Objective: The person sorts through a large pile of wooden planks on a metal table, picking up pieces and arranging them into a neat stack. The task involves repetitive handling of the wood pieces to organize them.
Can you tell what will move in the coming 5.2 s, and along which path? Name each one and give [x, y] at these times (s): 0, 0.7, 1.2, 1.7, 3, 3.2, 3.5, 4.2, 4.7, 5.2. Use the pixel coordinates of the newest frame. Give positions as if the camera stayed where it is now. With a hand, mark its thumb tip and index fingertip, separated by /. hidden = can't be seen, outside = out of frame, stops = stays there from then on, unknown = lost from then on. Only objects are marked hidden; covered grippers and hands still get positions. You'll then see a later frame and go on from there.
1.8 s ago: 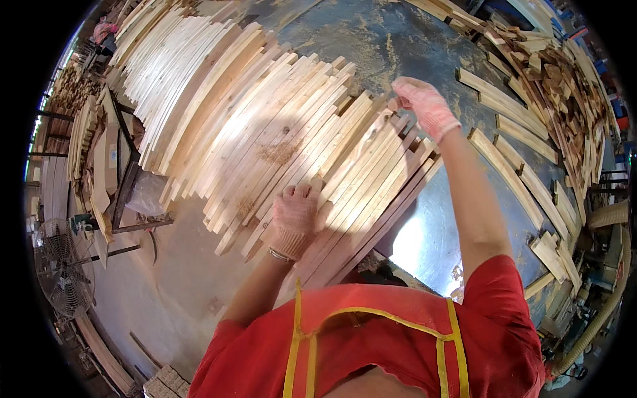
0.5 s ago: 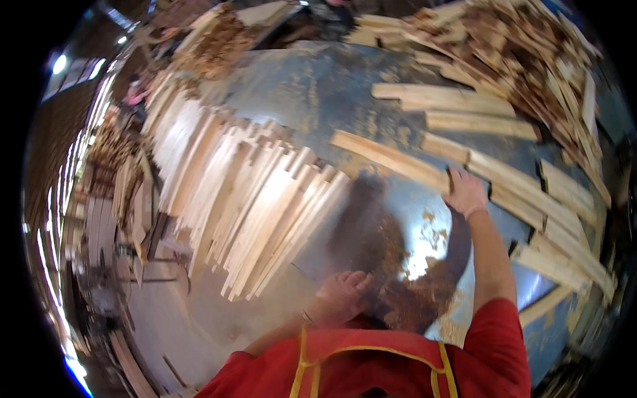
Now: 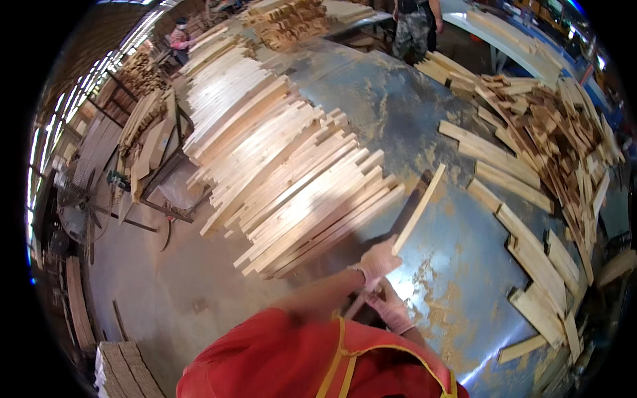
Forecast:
long pale wooden plank: [408, 229] [350, 232] [350, 232] [350, 232] hidden hidden hidden hidden hidden hidden
knotty wooden plank: [538, 316] [541, 319] [468, 303] [408, 265] [387, 250] [387, 250] hidden hidden hidden hidden
pale wooden plank: hidden [553, 308] [541, 300] [454, 295] [355, 245] [355, 245] [355, 245] hidden hidden hidden
long tan wooden plank: hidden [532, 275] [532, 275] [532, 275] [490, 314] [482, 316] [467, 321] [377, 199] [423, 309] outside
pale wooden plank: hidden hidden hidden hidden [554, 286] [549, 277] [527, 290] [377, 237] [397, 265] hidden
left hand: [397, 262]/[392, 236] [375, 259]/[390, 232] [435, 311]/[453, 286] [391, 287]/[395, 274] [441, 318]/[457, 293] [439, 323]/[456, 297] [411, 323]/[428, 300] [304, 279]/[304, 242] [428, 279]/[460, 275] [492, 283]/[510, 264]
right hand: [372, 295]/[380, 279] [513, 305]/[521, 292] [526, 303]/[537, 284] [469, 271]/[463, 273] [504, 292]/[512, 275] [540, 293]/[554, 273] [528, 313]/[537, 292] [346, 265]/[357, 258] [442, 371]/[447, 360] outside

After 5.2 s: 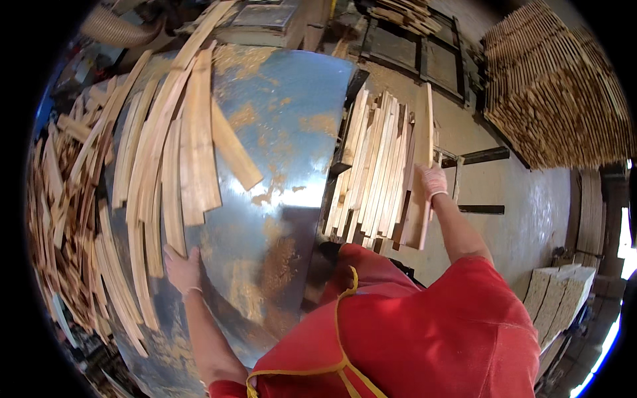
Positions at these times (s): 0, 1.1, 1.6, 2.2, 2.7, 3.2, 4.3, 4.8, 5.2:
pale wooden plank: [174, 189] [240, 342] [253, 384] hidden hidden hidden hidden hidden hidden
tan wooden plank: [204, 129] [204, 129] [194, 135] [210, 224] outside outside hidden hidden hidden
pale wooden slat: hidden hidden [164, 84] [150, 153] [186, 275] [229, 364] [251, 372] [251, 372] hidden
knotty tan plank: hidden hidden [139, 292] [139, 292] [139, 292] [139, 292] [168, 316] [237, 364] [251, 383]
pair of pale planks: hidden hidden hidden hidden [173, 208] [173, 208] [196, 250] [239, 348] [258, 380]
left hand: [192, 254]/[165, 247] [299, 368]/[290, 366] [287, 364]/[260, 369] [253, 295]/[221, 284] [261, 333]/[235, 330] [273, 372]/[254, 378] [236, 336]/[216, 326] [299, 360]/[280, 352] [294, 364]/[266, 373]
right hand: [415, 165]/[419, 166] [273, 255]/[276, 245] [223, 165]/[197, 168] [161, 150]/[140, 143] [184, 298]/[174, 259] [212, 333]/[202, 311] [229, 225]/[213, 206] [252, 351]/[252, 331] [262, 353]/[250, 346]

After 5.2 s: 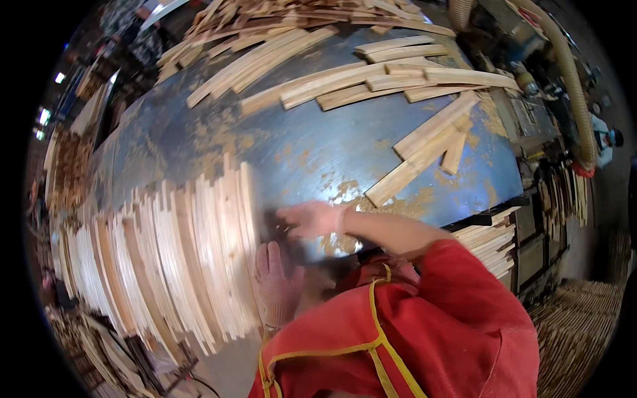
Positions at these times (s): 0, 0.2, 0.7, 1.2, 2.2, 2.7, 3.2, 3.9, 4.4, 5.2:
yellowish wooden plank: [413, 167] [417, 166] [379, 194] [250, 257] hidden hidden hidden hidden hidden hidden
pale wooden plank: [436, 124] [436, 124] [438, 132] [324, 200] hidden hidden hidden hidden hidden hidden
bundle of pale planks: hidden hidden hidden [233, 259] [276, 212] [229, 78] [284, 232] [266, 224] [218, 184] [127, 133]
left hand: [297, 271]/[273, 245] [328, 249]/[314, 218] [359, 232]/[355, 211] [278, 292]/[258, 284] [263, 222]/[250, 231] [220, 155]/[163, 148] [256, 251]/[229, 231] [259, 280]/[244, 272] [225, 261]/[194, 243] [115, 149]/[121, 154]
right hand: [293, 233]/[286, 218] [405, 186]/[394, 172] [447, 136]/[433, 115] [310, 178]/[318, 182] [298, 188]/[299, 176] [299, 92]/[304, 76] [315, 220]/[309, 205] [290, 245]/[306, 221] [251, 214]/[252, 188] [135, 142]/[139, 132]

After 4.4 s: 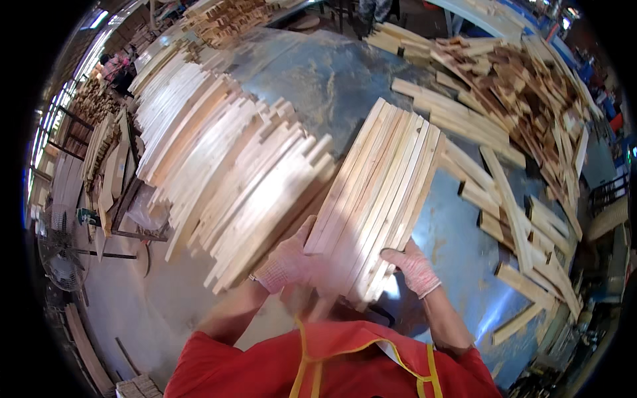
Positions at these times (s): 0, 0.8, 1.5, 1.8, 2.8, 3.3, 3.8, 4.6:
bundle of pale planks: [376, 199] [317, 51] stops
pair of tan planks: hidden hidden [498, 188] [484, 199] [324, 221] [334, 228] stops
left hand: [322, 259]/[306, 213] [297, 51]/[295, 60] [321, 107]/[335, 88] [412, 221]/[414, 203] [275, 267]/[262, 226] [318, 277]/[325, 251] [403, 290]/[420, 267] [412, 287]/[413, 261]
right hand: [381, 252]/[391, 226] [321, 68]/[329, 64] [499, 208]/[520, 204] [474, 223]/[498, 216] [299, 261]/[312, 229] unknown

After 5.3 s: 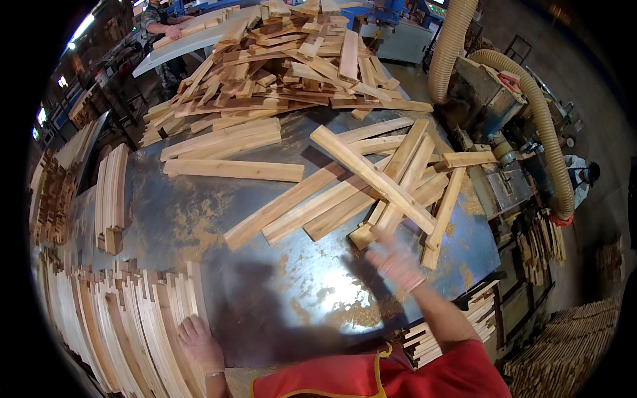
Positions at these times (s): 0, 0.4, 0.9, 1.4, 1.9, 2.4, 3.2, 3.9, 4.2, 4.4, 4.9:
long tan wooden plank: [284, 206] [286, 205] [283, 270] [224, 319] [210, 331] hidden hidden hidden hidden hidden hidden
yellowish wooden plank: [373, 179] [350, 173] [324, 239] [211, 328] [205, 328] [205, 328] hidden hidden hidden hidden hidden
long knotty plank: [234, 170] [234, 170] [234, 170] [234, 170] [234, 170] [196, 207] [215, 331] hidden hidden hidden hidden
yellowish wooden plank: [470, 158] [470, 158] [470, 158] [470, 158] [285, 187] [284, 210] [220, 335] hidden hidden hidden hidden
pinkish knotty plank: hidden hidden hidden hidden hidden hidden [412, 178] [348, 183] [307, 211] [282, 244] [205, 322]
yellowish wooden slat: hidden hidden hidden hidden hidden hidden [438, 221] [442, 210] [443, 207] [384, 238] [215, 315]
left hand: [208, 336]/[193, 315] [255, 240]/[239, 218] [277, 337]/[279, 325] [268, 385]/[241, 366] [245, 359]/[227, 341] [247, 249]/[221, 236] [273, 392]/[247, 373] [286, 231]/[276, 207] [285, 270]/[284, 271] [283, 304]/[284, 302] [238, 379]/[206, 365]
right hand: [365, 257]/[371, 232] [385, 208]/[393, 185] [328, 286]/[324, 275] [237, 341]/[234, 323] [319, 197]/[316, 170] [331, 253]/[328, 239] [235, 352]/[243, 329] [443, 205]/[461, 200] [439, 201]/[435, 200] [379, 253]/[373, 238] [245, 347]/[245, 325]

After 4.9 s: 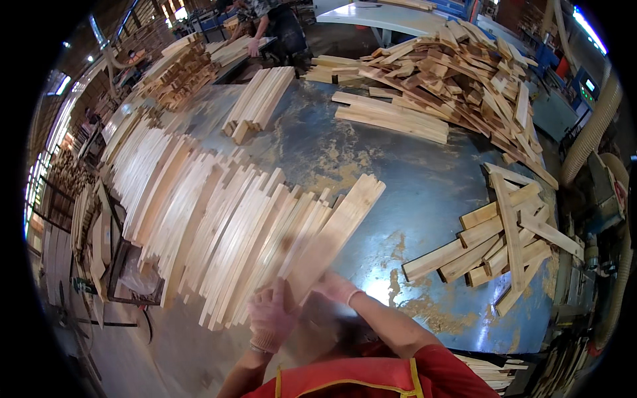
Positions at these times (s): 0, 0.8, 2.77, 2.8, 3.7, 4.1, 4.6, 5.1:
yellowish wooden slat: [338, 239] [532, 359] hidden hidden hidden hidden hidden hidden
long pale wooden plank: [509, 229] [496, 209] [327, 260] [332, 256] hidden hidden hidden hidden
pale wooden slat: hidden hidden [433, 262] [433, 262] [394, 256] [344, 263] [354, 261] [354, 261]
long wide tan plank: hidden hidden [451, 242] [451, 242] [502, 257] [441, 251] [446, 250] [390, 249]
short tan plank: hidden hidden hidden hidden [436, 261] [411, 275] [411, 269] [411, 269]
pale wooden slat: hidden hidden hidden hidden hidden [520, 246] [503, 253] [428, 273]
left hand: [298, 307]/[280, 277] [431, 220]/[449, 192] [316, 293]/[314, 278] [319, 289]/[317, 273] [361, 315]/[364, 301] [318, 318]/[312, 295] [407, 304]/[405, 268] [370, 313]/[369, 289]
right hand: [318, 286]/[329, 270] [521, 355]/[525, 356] [512, 234]/[519, 228] [522, 237]/[529, 235] [463, 279]/[480, 268] [419, 305]/[424, 290] [503, 248]/[515, 249] [401, 321]/[415, 300]

